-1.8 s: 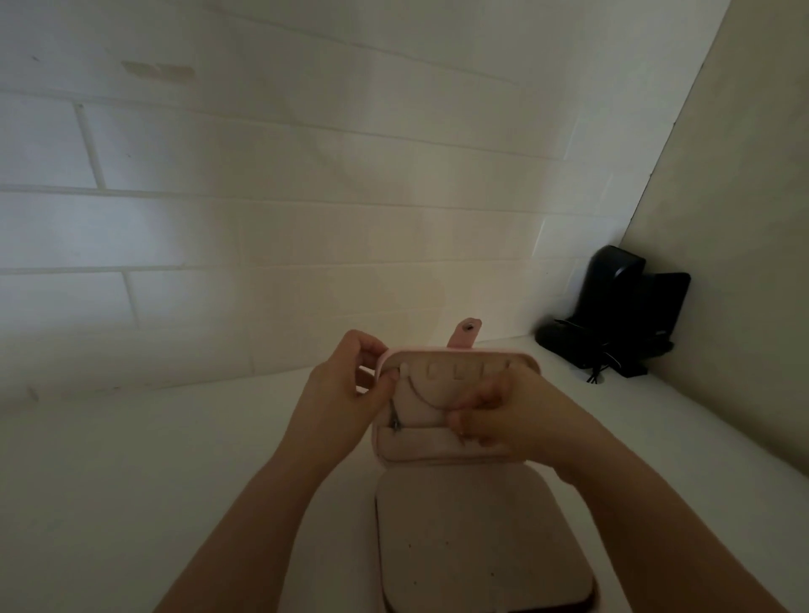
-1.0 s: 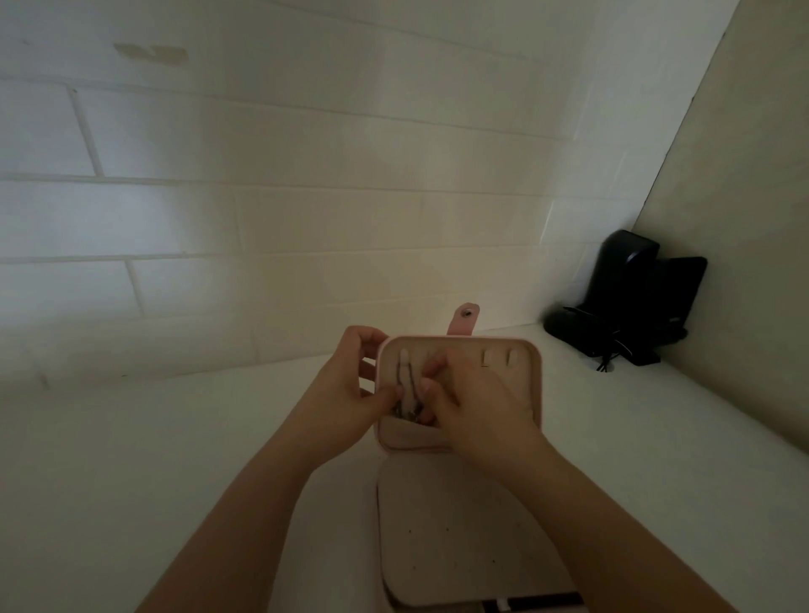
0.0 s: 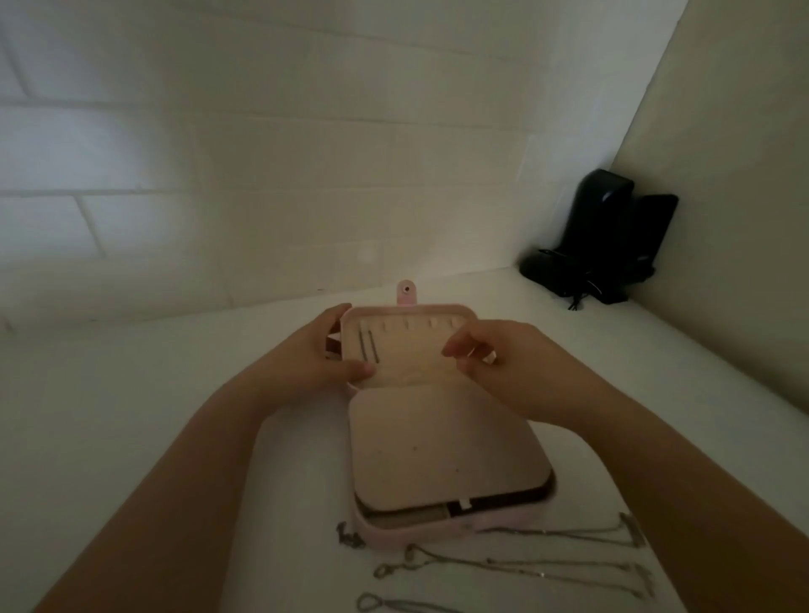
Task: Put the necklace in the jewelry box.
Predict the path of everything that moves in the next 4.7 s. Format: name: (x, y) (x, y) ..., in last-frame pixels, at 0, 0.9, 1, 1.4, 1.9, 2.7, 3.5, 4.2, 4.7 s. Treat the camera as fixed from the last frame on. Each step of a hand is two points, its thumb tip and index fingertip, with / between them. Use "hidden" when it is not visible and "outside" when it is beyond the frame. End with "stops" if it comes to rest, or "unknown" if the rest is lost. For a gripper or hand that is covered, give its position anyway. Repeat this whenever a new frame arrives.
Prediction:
pink jewelry box: (436, 427) (446, 440) (446, 440) (446, 440) (446, 440) (446, 440) (446, 440) (446, 440) (440, 411)
thin silver pendant necklace: hidden outside outside outside outside outside outside (465, 330) (401, 310)
left hand: (378, 366)/(373, 310) outside outside outside outside outside outside (457, 335)/(472, 363) (377, 311)/(387, 313)
right hand: (455, 348)/(433, 348) outside outside outside outside outside outside/(587, 609) (475, 308)/(471, 299) (405, 282)/(405, 298)

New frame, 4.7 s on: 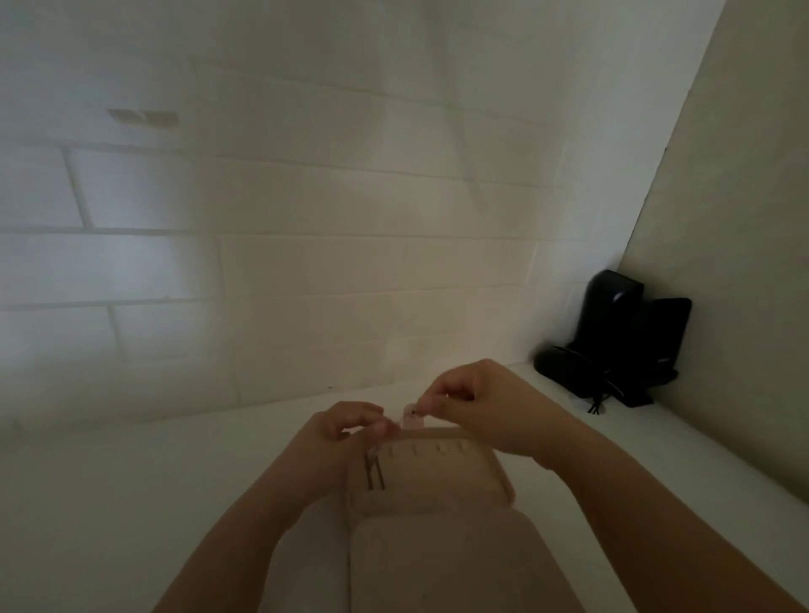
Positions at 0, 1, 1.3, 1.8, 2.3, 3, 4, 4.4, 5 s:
pink jewelry box: (449, 537) (444, 527) (446, 524) (440, 521) (440, 523) (446, 528) (452, 568) (465, 611) (465, 611)
thin silver pendant necklace: (407, 423) (408, 429) (407, 432) (401, 431) (403, 430) (407, 428) (400, 457) stops
left hand: (383, 421)/(393, 422) (380, 399)/(400, 377) (400, 423)/(403, 384) (394, 403)/(401, 388) (395, 411)/(399, 389) (416, 475)/(403, 386) (406, 492)/(394, 407) (427, 497)/(441, 471) outside
right hand: (411, 397)/(411, 413) (415, 378)/(417, 399) (409, 388)/(408, 396) (410, 391)/(411, 401) (416, 417)/(435, 440) (419, 414)/(411, 425) (473, 455)/(446, 448) outside outside

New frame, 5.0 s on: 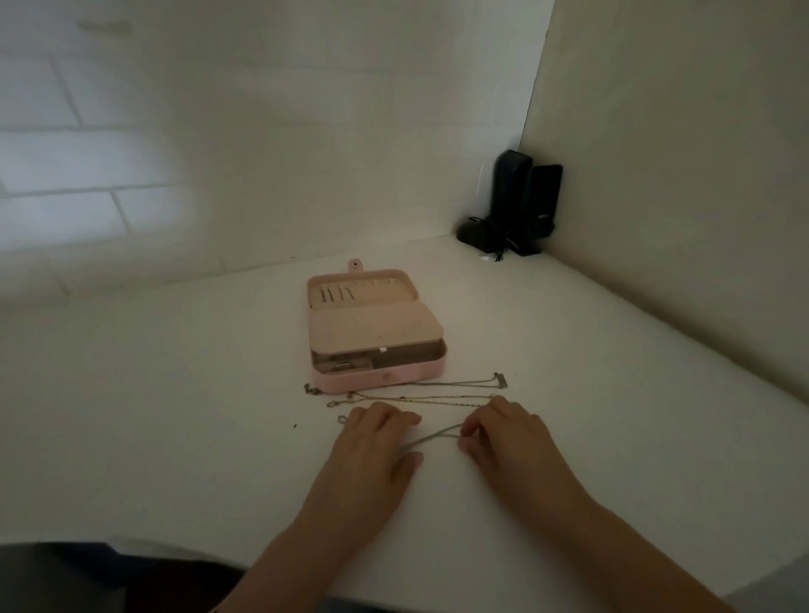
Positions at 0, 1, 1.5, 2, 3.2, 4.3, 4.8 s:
pink jewelry box: (374, 330) (374, 330) (374, 330) (376, 335) (367, 299) stops
silver rope chain necklace: (427, 437) (418, 367) (378, 297) (371, 246) (365, 273) (367, 270) (360, 292)
left hand: (425, 440)/(423, 404) (424, 321)/(432, 323) (374, 281)/(382, 275) (329, 266)/(328, 274) (366, 247)/(348, 234) (372, 283)/(343, 245) (356, 284)/(341, 228)
right hand: (454, 429)/(454, 421) (428, 335)/(403, 371) (387, 244)/(381, 261) (371, 208)/(368, 226) (359, 229)/(362, 242) (369, 244)/(367, 249) (382, 265)/(367, 270)

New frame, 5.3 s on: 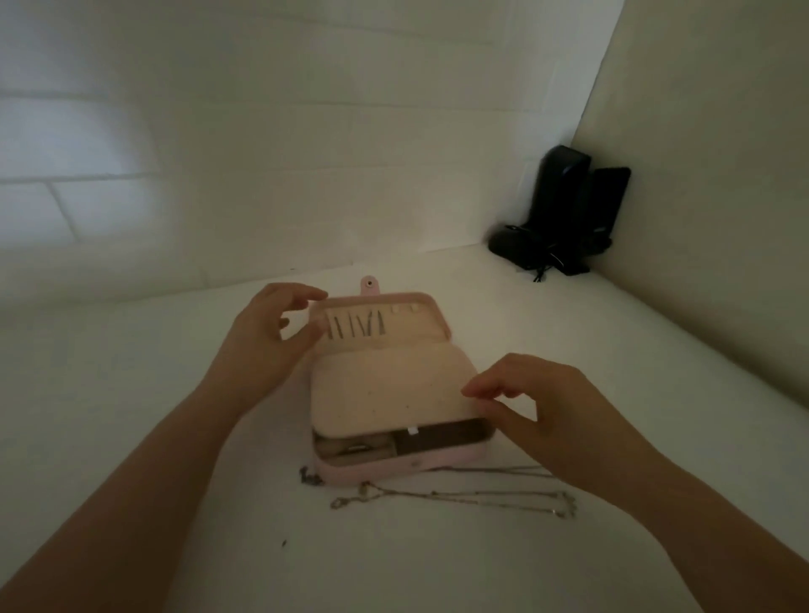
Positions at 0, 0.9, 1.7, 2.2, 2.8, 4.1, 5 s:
pink jewelry box: (396, 388) (396, 388) (396, 388) (396, 388) (396, 388) (389, 356) (391, 348)
gold chain necklace: (455, 501) (490, 558) (481, 538) (512, 462) (495, 382) (404, 293) (402, 282)
left hand: (324, 319)/(330, 295) (472, 562)/(463, 541) (473, 471)/(496, 506) (512, 447)/(558, 452) (505, 317)/(553, 311) (396, 265)/(367, 247) (400, 247)/(368, 247)
right hand: (480, 406)/(459, 400) (523, 551)/(519, 567) (517, 560)/(469, 585) (522, 417)/(451, 412) (548, 317)/(468, 354) (408, 243)/(403, 261) (424, 244)/(426, 245)

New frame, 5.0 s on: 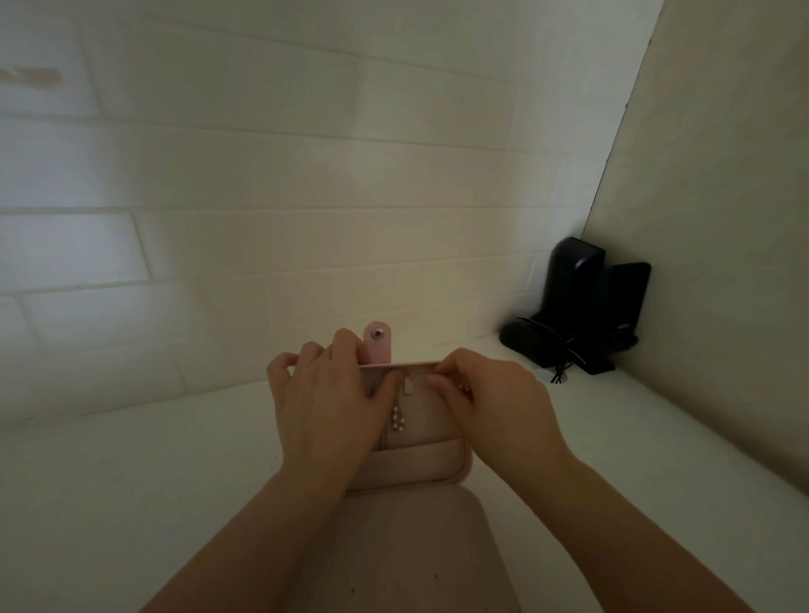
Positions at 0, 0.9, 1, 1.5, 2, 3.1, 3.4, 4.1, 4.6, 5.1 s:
pink jewelry box: (386, 499) (382, 504) (382, 506) (388, 511) (391, 514) (392, 537) (394, 573) stops
gold chain necklace: (401, 404) (412, 401) (410, 402) (407, 422) (405, 423) (404, 439) stops
silver necklace with rectangular pendant: outside outside outside outside outside outside outside outside hidden (485, 512)
left hand: (399, 363)/(361, 365) (412, 435)/(365, 374) (417, 430)/(364, 373) (381, 471)/(360, 375) (395, 453)/(360, 372) (347, 433)/(347, 398) outside/(403, 592) outside unknown
right hand: (426, 362)/(429, 359) (440, 407)/(439, 418) (426, 391)/(423, 401) (406, 381)/(401, 372) (403, 456)/(397, 438) (512, 535)/(493, 512) outside outside unknown

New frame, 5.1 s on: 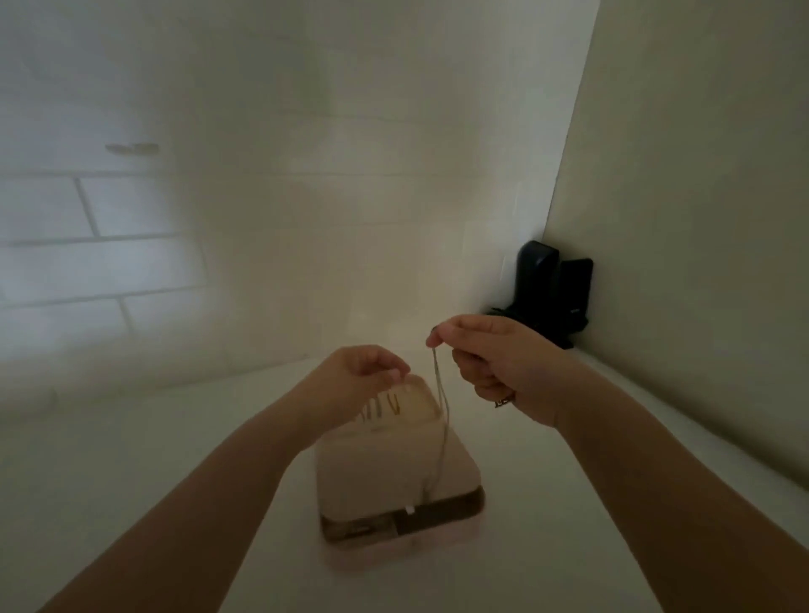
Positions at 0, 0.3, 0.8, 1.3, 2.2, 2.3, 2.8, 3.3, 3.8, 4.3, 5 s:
pink jewelry box: (394, 464) (391, 462) (384, 451) (390, 434) (391, 433) (389, 430) (390, 430) (389, 431) (390, 431) stops
silver necklace with rectangular pendant: (441, 398) (418, 331) (423, 323) (422, 313) (422, 348) (420, 349) (421, 355) (431, 358) (426, 351) (428, 368) (420, 357)
left hand: (398, 369)/(408, 368) (363, 363)/(358, 353) (353, 358)/(350, 367) (410, 319)/(398, 309) (427, 340)/(409, 305) (422, 336)/(410, 306) (419, 334)/(407, 309) (416, 339)/(405, 308) (416, 331)/(401, 313) (419, 348)/(407, 308) (429, 395)/(409, 322)
right hand: (439, 327)/(424, 348) (433, 285)/(424, 302) (431, 280)/(424, 295) (433, 257)/(426, 271) (423, 321)/(416, 339) (423, 322)/(416, 340) (435, 331)/(451, 352) (447, 379)/(456, 406) (449, 344)/(466, 374) (441, 392)/(451, 418) (430, 350)/(420, 361)

